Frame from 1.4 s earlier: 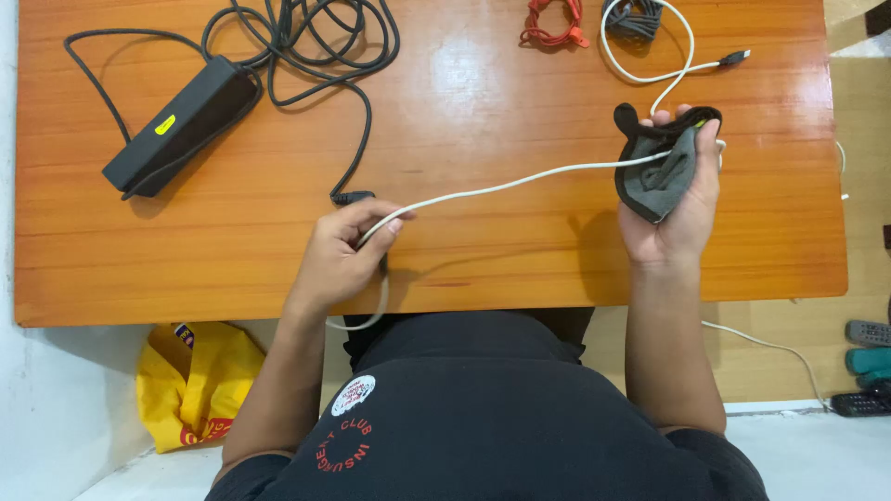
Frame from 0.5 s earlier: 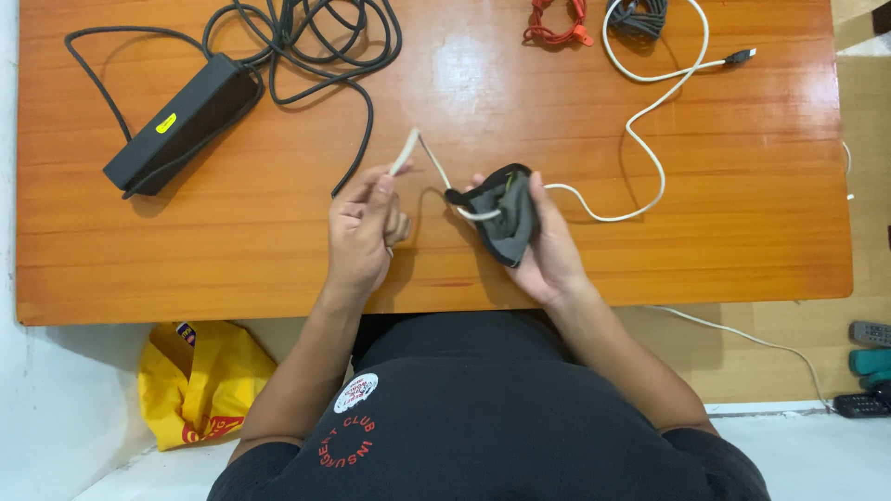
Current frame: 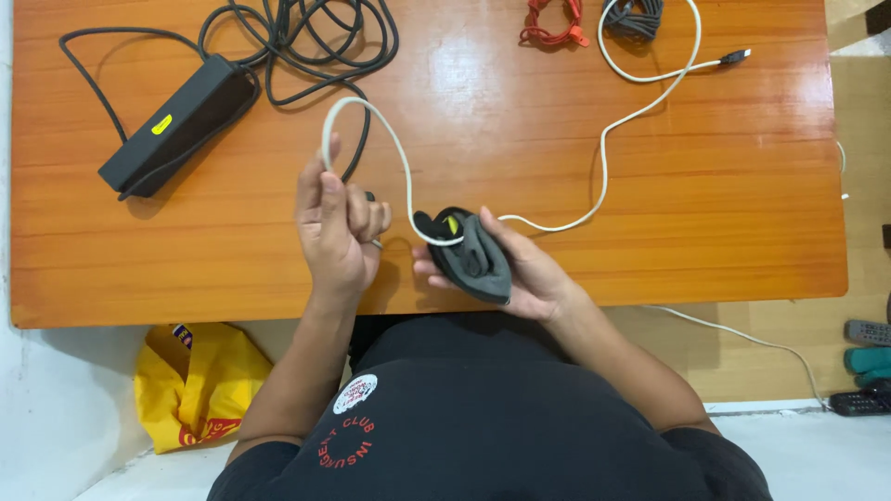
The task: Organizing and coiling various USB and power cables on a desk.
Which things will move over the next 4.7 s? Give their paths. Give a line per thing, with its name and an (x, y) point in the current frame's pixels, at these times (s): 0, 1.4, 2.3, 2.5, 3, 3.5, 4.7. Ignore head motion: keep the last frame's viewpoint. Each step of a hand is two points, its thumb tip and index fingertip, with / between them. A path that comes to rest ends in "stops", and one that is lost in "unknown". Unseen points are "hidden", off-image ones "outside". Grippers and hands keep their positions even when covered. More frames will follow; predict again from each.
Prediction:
white USB cable with black plugs: (439, 242) (504, 163) (581, 197) (598, 199) (597, 210) (585, 218) (569, 218)
grey cloth with black trim: (471, 256) (497, 236) (702, 168) (767, 169) (796, 171) (775, 168) (508, 251)
left hand: (326, 181)/(337, 139) (476, 255)/(485, 240) (365, 256)/(385, 234) (353, 248)/(359, 221) (309, 271)/(281, 275) (224, 220)/(223, 262) (409, 191)/(424, 199)
right hand: (488, 206)/(432, 228) (502, 194)/(479, 198) (766, 116)/(732, 117) (839, 123)/(800, 138) (850, 145)/(816, 156) (843, 131)/(795, 135) (548, 224)/(484, 209)

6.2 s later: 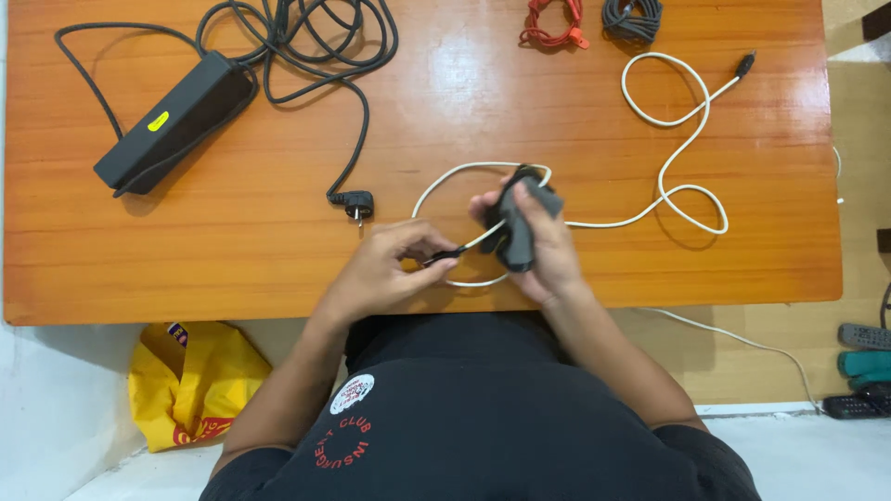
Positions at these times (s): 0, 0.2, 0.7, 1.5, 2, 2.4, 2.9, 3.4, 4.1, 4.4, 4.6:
white USB cable with black plugs: (536, 167) (535, 138) (542, 186) (499, 176) (511, 180) (525, 192) (546, 203) (540, 186) (542, 182) (560, 141) (527, 204)
grey cloth with black trim: (518, 220) (558, 195) (613, 177) (636, 171) (679, 165) (634, 176) (526, 250) (491, 276) (501, 243) (537, 221) (588, 192)
left hand: (451, 263)/(448, 250) (398, 273)/(399, 259) (274, 273)/(278, 247) outside/(15, 272) outside/(0, 272) (59, 231)/(40, 220) (301, 207)/(296, 188) (424, 230)/(407, 222) (468, 275)/(461, 262) (415, 285)/(418, 271) (356, 275)/(371, 250)
right hand: (520, 190)/(505, 186) (573, 158)/(553, 156) (649, 136)/(628, 131) (675, 129)/(658, 129) (721, 131)/(705, 128) (681, 145)/(649, 138) (535, 211)/(502, 220) (516, 227)/(453, 242) (501, 217)/(471, 224) (551, 186)/(529, 188) (615, 156)/(587, 160)

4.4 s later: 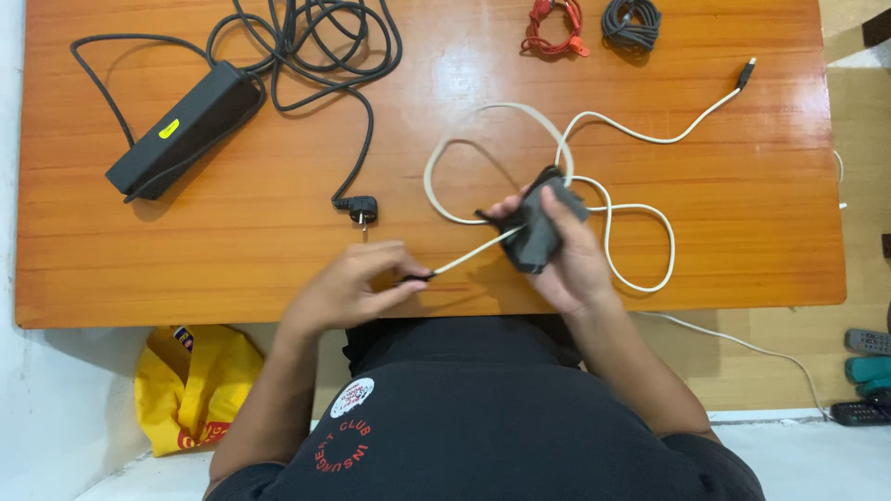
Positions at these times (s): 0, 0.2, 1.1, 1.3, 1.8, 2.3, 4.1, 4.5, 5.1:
white USB cable with black plugs: (560, 146) (528, 209) (570, 170) (557, 172) (516, 210) (521, 182) (503, 202) (504, 215) (525, 230)
grey cloth with black trim: (537, 225) (588, 196) (517, 232) (510, 237) (561, 202) (625, 187) (580, 200) (580, 206) (617, 310)
left hand: (418, 288)/(421, 274) (360, 278)/(375, 253) (426, 241)/(423, 217) (483, 246)/(469, 201) (429, 247)/(442, 227) (325, 229)/(333, 218) unknown
right hand: (551, 191)/(530, 193) (614, 161)/(587, 165) (536, 206)/(506, 196) (521, 212)/(496, 203) (598, 171)/(570, 164) (674, 163)/(646, 151) (612, 175)/(585, 168) (601, 177)/(586, 168) (580, 305)/(601, 299)

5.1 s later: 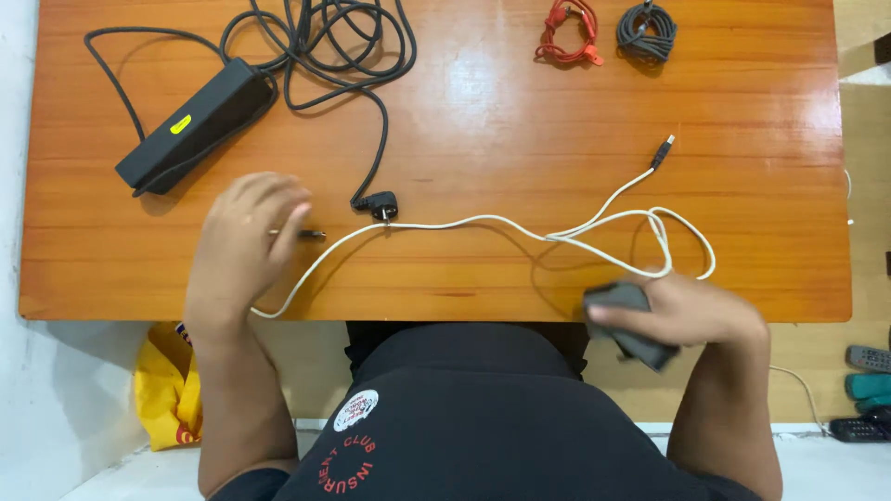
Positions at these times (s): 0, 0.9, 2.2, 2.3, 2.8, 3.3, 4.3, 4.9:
white USB cable with black plugs: (536, 237) (513, 250) stops
grey cloth with black trim: (626, 320) (587, 187) (527, 123) (531, 121) (523, 130) (526, 140) (553, 108) (522, 132)
left hand: (310, 215)/(301, 203) (308, 214)/(299, 205) (503, 147)/(509, 156) (498, 143)/(503, 157) (497, 143)/(501, 149) (503, 160)/(512, 158) (494, 142)/(504, 154) (487, 140)/(507, 114)
right hand: (590, 313)/(610, 308) (581, 204)/(579, 143) (519, 140)/(505, 108) (532, 130)/(513, 113) (513, 162)/(518, 84) (508, 148)/(506, 115) (576, 103)/(563, 87) (504, 152)/(540, 94)

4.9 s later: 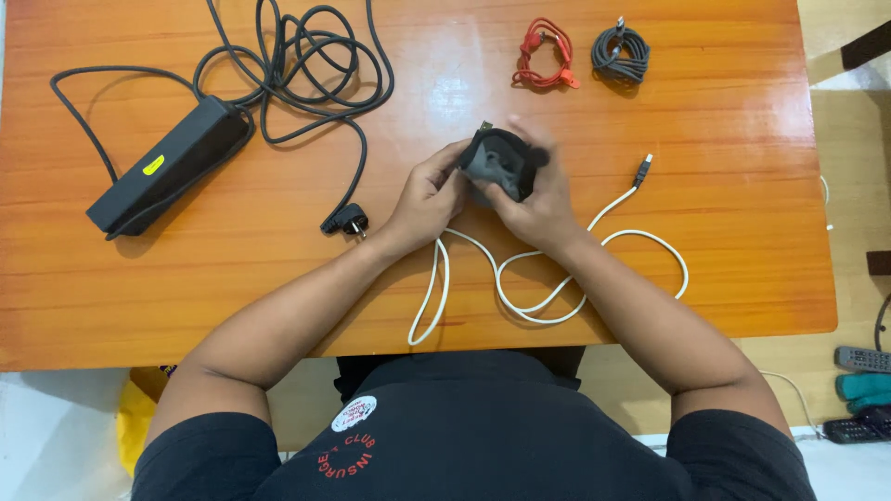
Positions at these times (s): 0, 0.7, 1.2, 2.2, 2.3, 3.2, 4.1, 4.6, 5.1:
grey cloth with black trim: (500, 163) (506, 156) (501, 152) (483, 170) (486, 167) (482, 183) (489, 182) (503, 170) (486, 179)
left hand: (466, 169)/(484, 142) (477, 174)/(493, 148) (476, 168)/(490, 137) (466, 167)/(483, 150) (468, 162)/(484, 157) (458, 190)/(478, 139) (480, 177)/(486, 141) (457, 156)/(477, 141) (459, 162)/(480, 142)
right hand: (483, 182)/(515, 125) (504, 158)/(511, 128) (490, 162)/(502, 115) (476, 186)/(467, 143) (481, 182)/(475, 137) (477, 204)/(463, 171) (485, 189)/(475, 158) (500, 177)/(495, 148) (480, 188)/(470, 155)

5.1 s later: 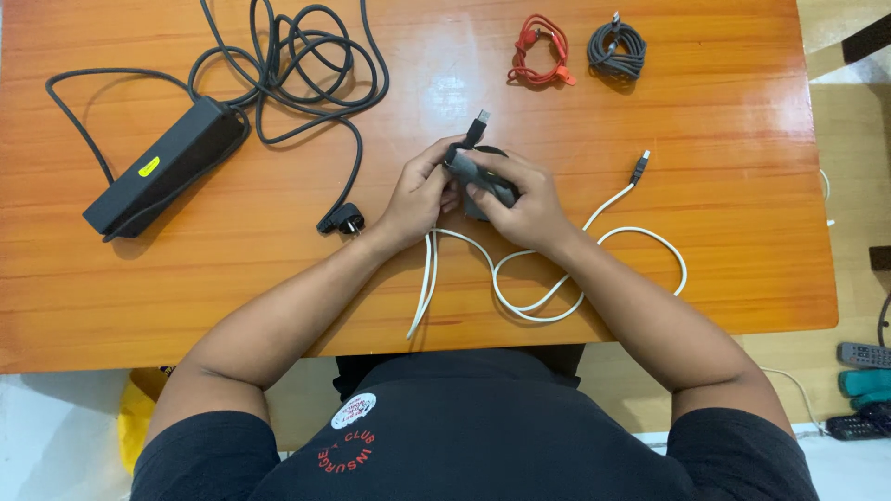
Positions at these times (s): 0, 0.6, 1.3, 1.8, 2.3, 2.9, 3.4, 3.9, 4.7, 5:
grey cloth with black trim: (480, 178) (495, 159) (493, 160) (506, 147) (492, 158) (498, 147) (485, 169) (481, 183) (481, 189) (497, 171)
right hand: (475, 187)/(465, 154) (488, 166)/(490, 126) (487, 168)/(487, 127) (501, 150)/(503, 112) (485, 165)/(483, 145) (495, 153)/(489, 142) (479, 174)/(475, 150) (477, 185)/(469, 168) (477, 194)/(463, 163) (496, 173)/(487, 143)

